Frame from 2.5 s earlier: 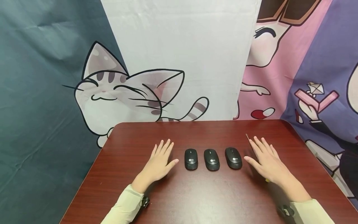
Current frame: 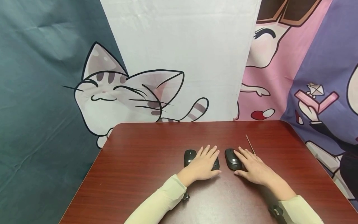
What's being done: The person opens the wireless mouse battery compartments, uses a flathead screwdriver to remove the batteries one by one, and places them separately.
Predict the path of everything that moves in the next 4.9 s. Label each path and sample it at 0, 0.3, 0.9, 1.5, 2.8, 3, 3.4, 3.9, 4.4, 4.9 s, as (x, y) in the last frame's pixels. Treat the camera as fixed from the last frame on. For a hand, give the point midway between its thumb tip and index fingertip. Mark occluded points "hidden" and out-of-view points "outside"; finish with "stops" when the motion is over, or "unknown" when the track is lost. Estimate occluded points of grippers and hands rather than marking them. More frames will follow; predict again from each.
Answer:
black wireless mouse: (233, 159) (233, 159) (234, 159) (235, 156) (223, 161) (220, 164) (214, 167) (212, 169) stops
left hand: (221, 162) (226, 163) (230, 162) (230, 155) (221, 156) (218, 158) (213, 161) (209, 159) stops
right hand: (235, 162) (235, 163) (236, 162) (237, 158) (228, 154) (223, 156) (218, 159) (216, 160) stops

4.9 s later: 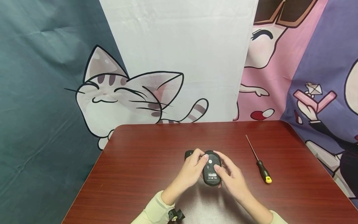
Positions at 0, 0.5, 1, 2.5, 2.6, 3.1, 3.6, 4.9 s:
black curved battery cover: hidden hidden (212, 154) (211, 155) (211, 155) (212, 155) (214, 151) (225, 146)
right hand: (214, 160) (214, 160) (214, 159) (212, 156) (212, 156) (213, 157) (216, 152) (226, 146)

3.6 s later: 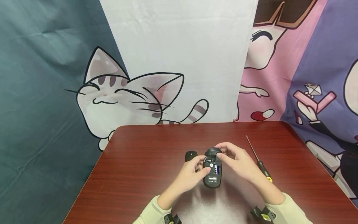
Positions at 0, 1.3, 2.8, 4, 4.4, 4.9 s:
black wireless mouse: (213, 172) (210, 172) (206, 173) stops
black curved battery cover: (214, 151) (225, 146) (232, 148) (232, 155) stops
left hand: (210, 165) (207, 165) (204, 166) stops
right hand: (216, 152) (226, 147) (233, 147) (234, 155) stops

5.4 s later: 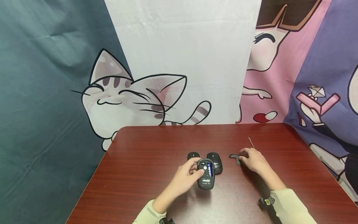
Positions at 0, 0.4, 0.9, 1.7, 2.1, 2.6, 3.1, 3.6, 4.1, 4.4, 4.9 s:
black and yellow flathead screwdriver: (252, 143) (252, 143) (252, 143) (262, 164) (261, 164) (264, 161) (270, 155) (279, 150) stops
right hand: (241, 157) (248, 157) (259, 161) (264, 172) (265, 174) (271, 168) (279, 160) (292, 147) (301, 137) (305, 137) (305, 135)

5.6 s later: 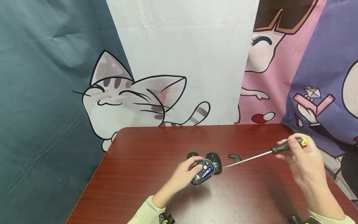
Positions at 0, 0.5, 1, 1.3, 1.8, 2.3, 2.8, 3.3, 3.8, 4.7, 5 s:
black and yellow flathead screwdriver: (270, 152) (270, 153) (265, 152) (266, 154) (263, 157) (258, 158) (253, 160) (247, 163) (260, 155) (259, 160) (257, 162)
right hand: (291, 139) (289, 140) (284, 143) (285, 144) (281, 147) (274, 150) (267, 153) (260, 158) (279, 145) (278, 153) (277, 156)

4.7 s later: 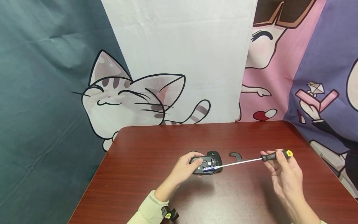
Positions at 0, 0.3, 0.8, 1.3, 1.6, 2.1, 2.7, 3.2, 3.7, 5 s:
black and yellow flathead screwdriver: (259, 159) (258, 161) (254, 162) (253, 163) (252, 162) (252, 162) (263, 159) (261, 158) (258, 158) (250, 163)
right hand: (279, 152) (278, 155) (274, 157) (272, 158) (272, 159) (272, 159) (286, 152) (284, 151) (280, 151) (269, 159)

